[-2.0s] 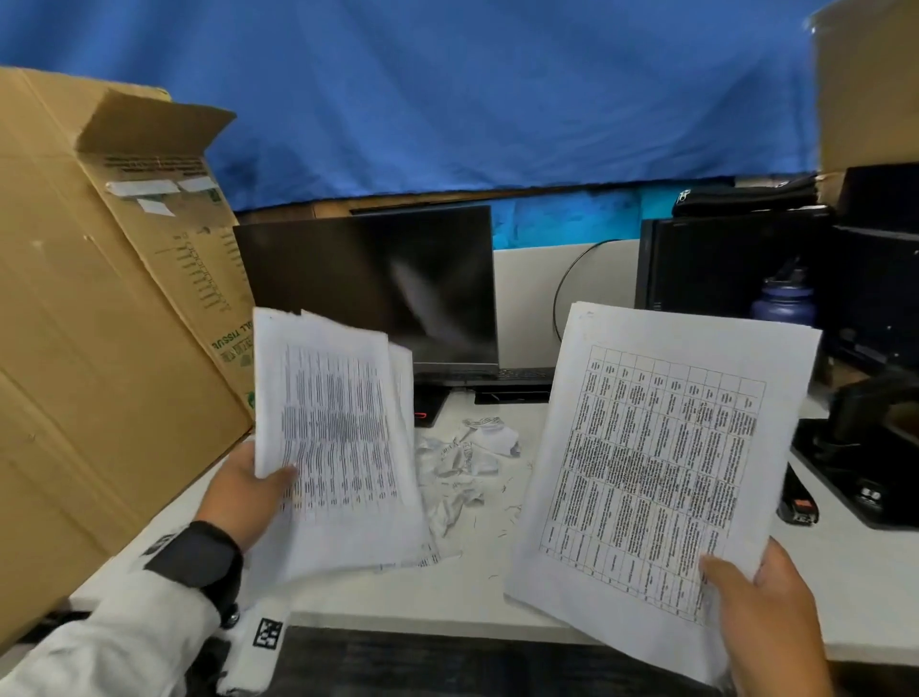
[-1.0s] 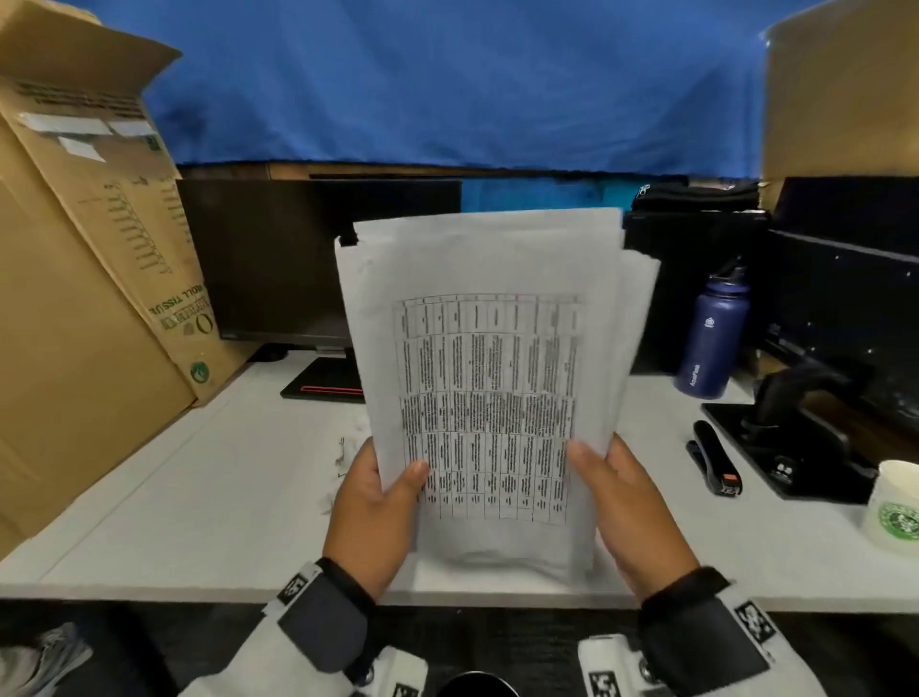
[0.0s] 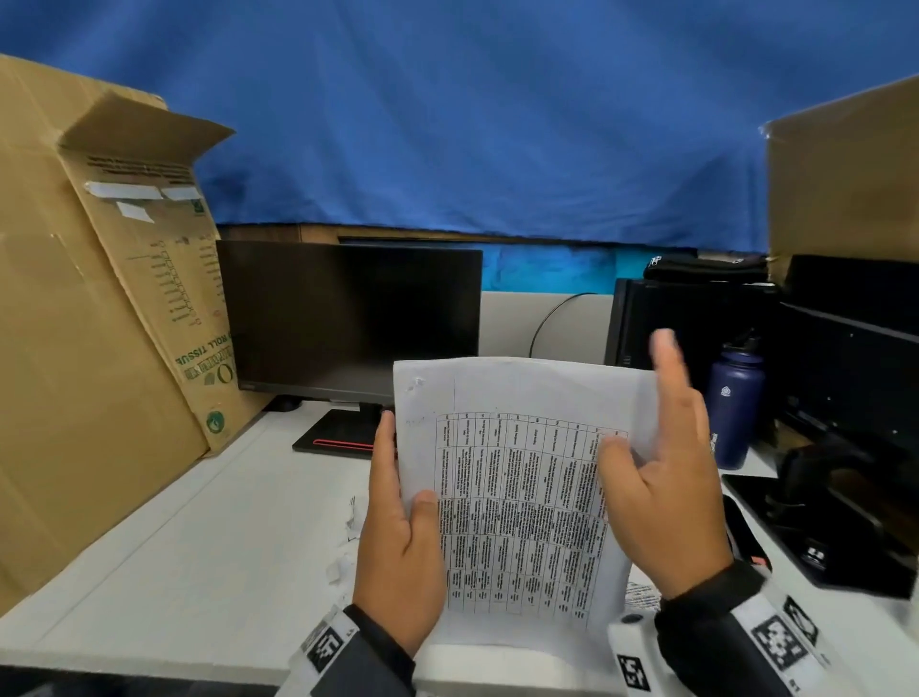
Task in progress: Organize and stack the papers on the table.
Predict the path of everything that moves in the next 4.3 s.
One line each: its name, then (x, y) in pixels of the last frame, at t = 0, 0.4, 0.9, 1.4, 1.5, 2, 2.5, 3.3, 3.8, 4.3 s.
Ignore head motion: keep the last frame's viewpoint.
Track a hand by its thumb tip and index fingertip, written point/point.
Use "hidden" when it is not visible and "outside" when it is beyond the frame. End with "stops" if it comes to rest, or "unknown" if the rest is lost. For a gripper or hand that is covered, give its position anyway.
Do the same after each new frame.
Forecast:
stack of printed papers: (520, 503) (526, 503) (515, 491) (496, 465) (490, 458) (469, 495) (488, 468) (556, 487) (522, 509) (530, 514)
left hand: (429, 484)/(399, 411) (433, 580)/(446, 537) (451, 595)/(462, 579) (437, 563)/(436, 548) (427, 562)/(433, 546) (414, 624)/(424, 588) (358, 527)/(368, 513) (452, 541)/(404, 455) (439, 555)/(459, 528) (438, 495)/(449, 460)
right hand: (613, 440)/(656, 339) (607, 509)/(630, 436) (578, 600)/(570, 559) (564, 593)/(576, 560) (566, 596)/(572, 579) (577, 648)/(569, 638) (659, 553)/(676, 530) (677, 507)/(667, 498) (607, 557)/(601, 531) (625, 480)/(609, 449)

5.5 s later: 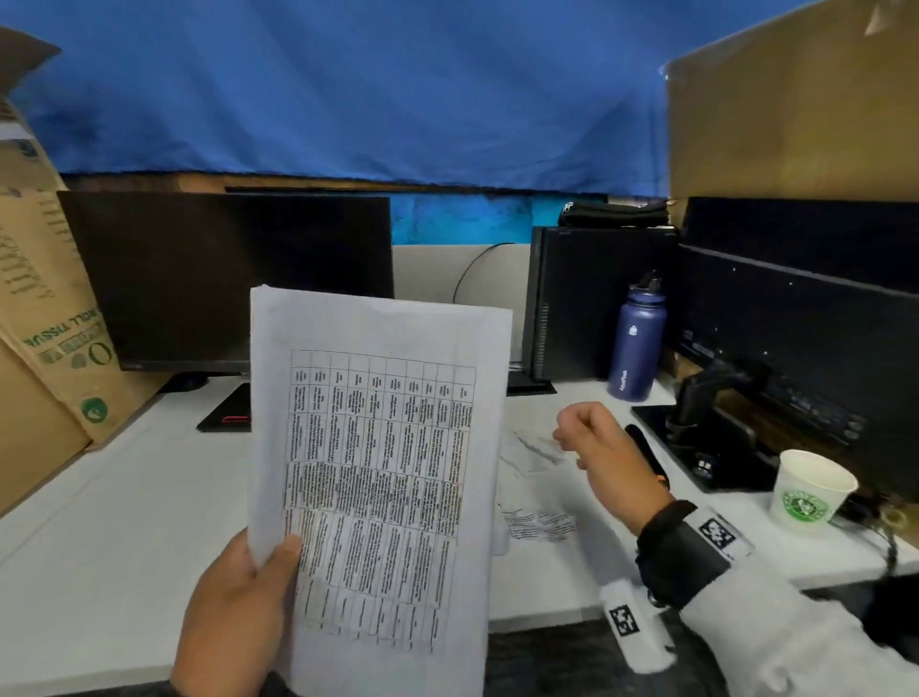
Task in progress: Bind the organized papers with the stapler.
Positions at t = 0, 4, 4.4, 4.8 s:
stack of printed papers: (376, 496) (124, 505) (115, 540) (83, 537)
black stapler: (648, 454) hidden (561, 559) (249, 496)
left hand: (294, 528)/(303, 528) (14, 545)/outside (172, 575)/(138, 535) (154, 576)/(126, 542)

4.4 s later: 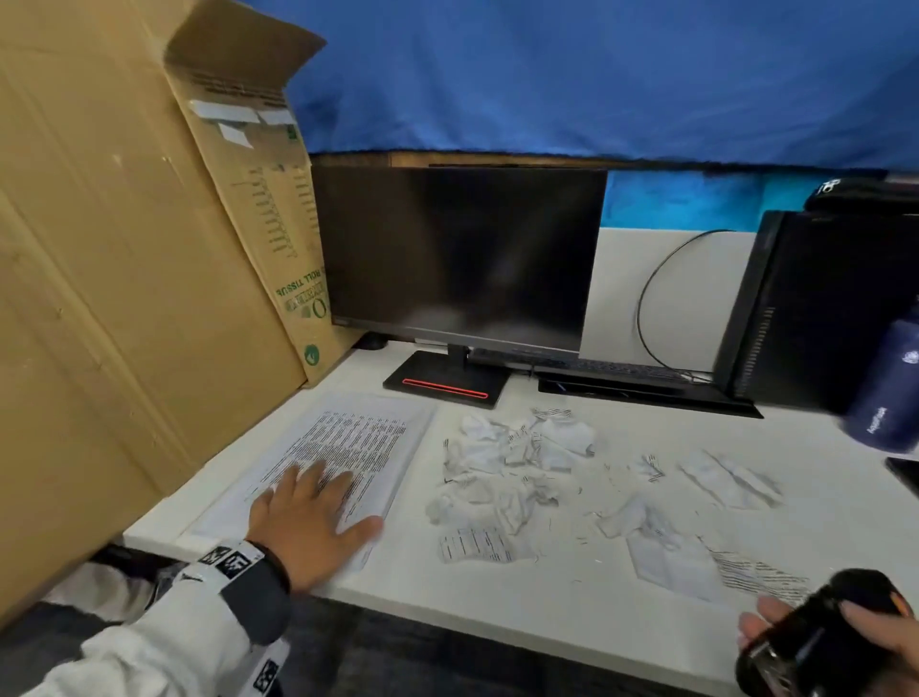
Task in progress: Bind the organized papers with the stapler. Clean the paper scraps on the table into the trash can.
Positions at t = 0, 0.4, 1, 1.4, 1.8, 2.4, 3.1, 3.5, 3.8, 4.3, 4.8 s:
stack of printed papers: (327, 467) (305, 457) stops
black stapler: (821, 639) (462, 462) (350, 469) (350, 455) stops
flat printed paper scrap: (758, 576) (758, 576) (758, 576) (758, 576) (758, 576) (770, 559) hidden hidden hidden hidden hidden
crumpled printed paper scrap: (471, 526) (471, 526) (471, 526) (471, 526) (471, 526) (487, 520) (488, 450) (571, 507) (523, 430) (477, 498) (460, 422)
long creased paper scrap: (731, 480) (731, 480) (731, 480) (731, 480) (731, 480) (731, 480) (709, 472) (716, 461) (744, 477) stops
plain white paper scrap: (675, 565) (675, 565) (675, 565) (675, 565) (675, 565) (675, 565) (675, 565) (675, 565) (675, 565) (658, 558) (697, 507)
left hand: (377, 514)/(348, 469) (364, 511)/(339, 472) (344, 509)/(318, 470) (346, 507)/(317, 460) (404, 535)/(396, 487) (477, 529)/(498, 511) (475, 451)/(487, 449) (580, 532)/(550, 508) (539, 436)/(530, 439) (477, 512)/(474, 491) (474, 418)/(458, 422)
right hand: (826, 557)/(740, 526) (441, 431)/(448, 447) (342, 435)/(361, 442) (459, 425)/(475, 440) (796, 555)/(802, 549) (795, 563)/(809, 572) (728, 469)/(753, 460) (736, 471)/(751, 479) (813, 442)/(808, 424) (690, 592)/(670, 554) (704, 514)/(709, 517)

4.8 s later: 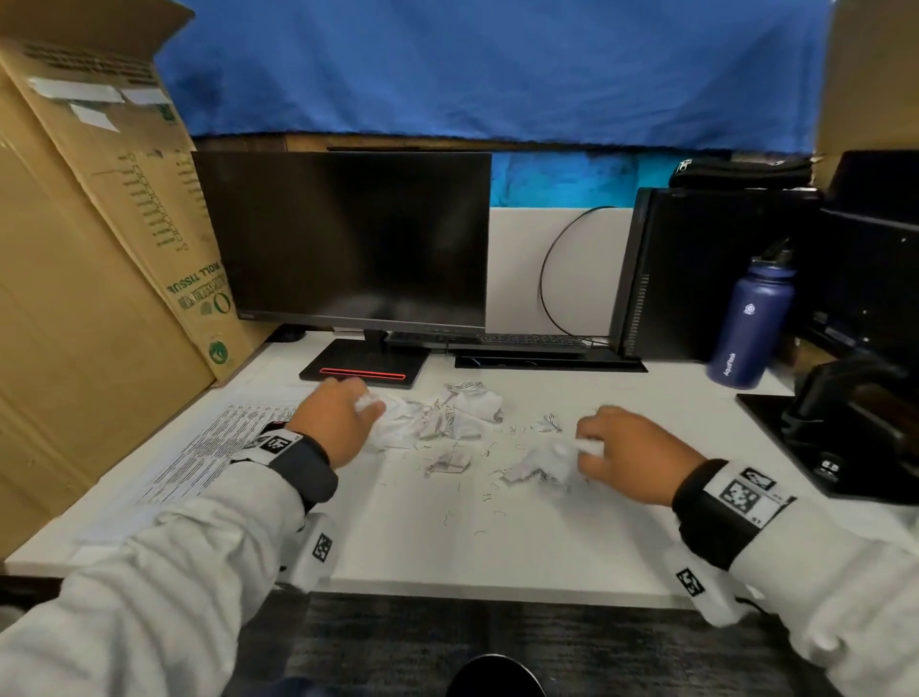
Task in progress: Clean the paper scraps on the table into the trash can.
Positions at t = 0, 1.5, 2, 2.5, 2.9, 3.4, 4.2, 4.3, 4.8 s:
white crumpled paper scrap: (396, 423) (396, 423) (396, 423) (396, 423) (412, 415) (405, 402) (365, 389) stops
right hand: (576, 457)/(582, 460) outside (508, 666)/(501, 677) (585, 572)/(588, 577) (628, 413)/(633, 396) (625, 408)/(626, 408) (592, 404)/(596, 411) (572, 407)/(571, 409) (570, 415)/(558, 412)

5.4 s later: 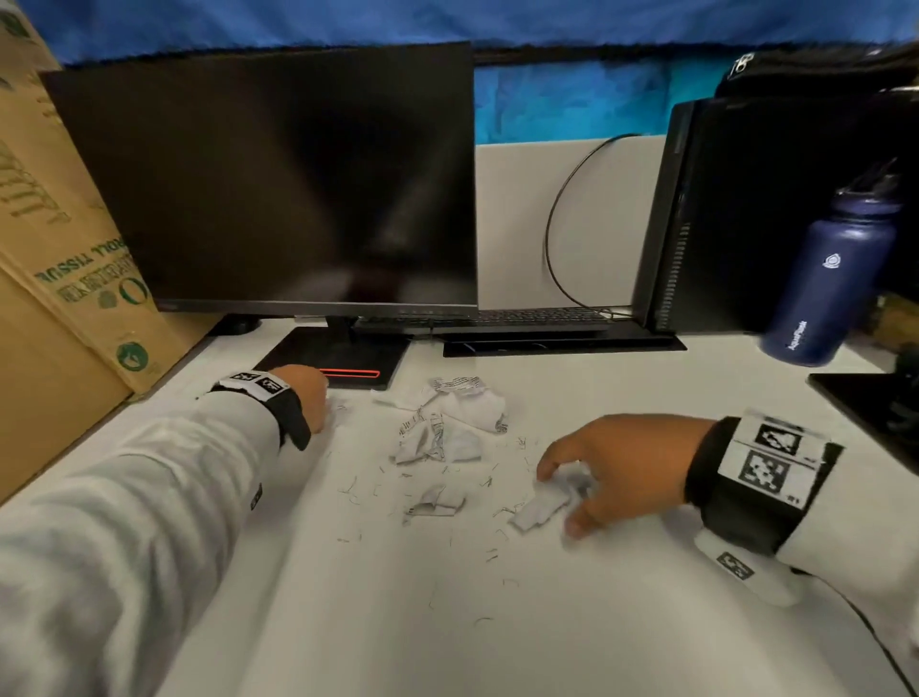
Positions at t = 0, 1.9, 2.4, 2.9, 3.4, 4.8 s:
folded crumpled paper scrap: (553, 499) outside hidden hidden hidden hidden
white crumpled paper scrap: (324, 410) outside hidden hidden hidden hidden
wrinkled printed paper scrap: (437, 443) (437, 443) (437, 443) (437, 443) (437, 443) (401, 398)
left hand: (321, 428)/(308, 410) outside outside outside outside (386, 381)/(398, 371)
right hand: (561, 523)/(537, 478) outside outside outside outside (488, 409)/(486, 402)

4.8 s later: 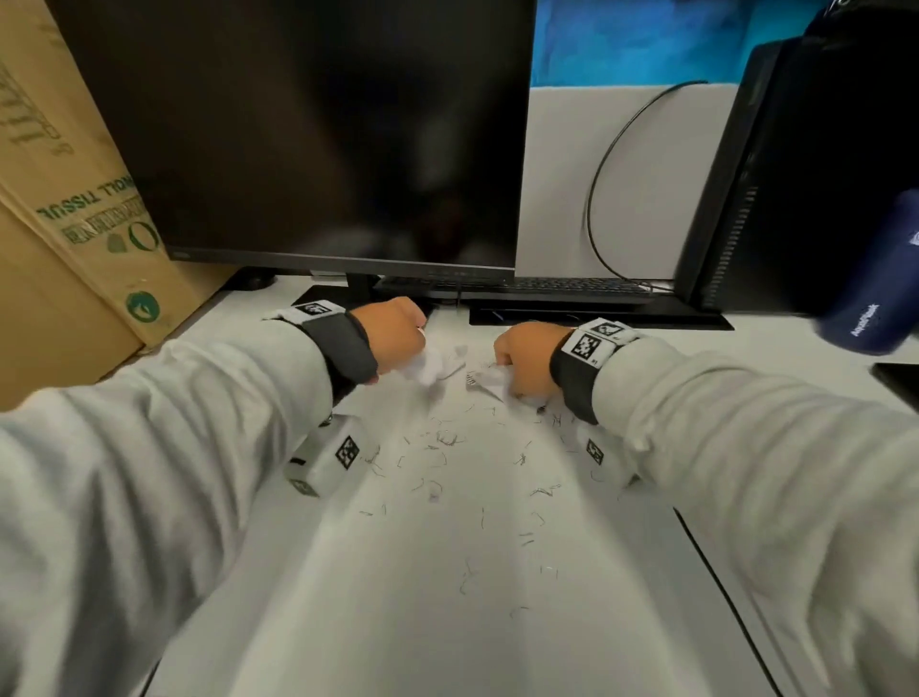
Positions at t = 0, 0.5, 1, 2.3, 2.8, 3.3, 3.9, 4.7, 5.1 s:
wrinkled printed paper scrap: (428, 365) (446, 364) hidden hidden hidden hidden hidden hidden hidden
rounded crumpled paper scrap: (492, 381) (654, 275) hidden outside hidden hidden hidden hidden hidden
right hand: (520, 381)/(517, 374) (649, 283)/(624, 253) unknown

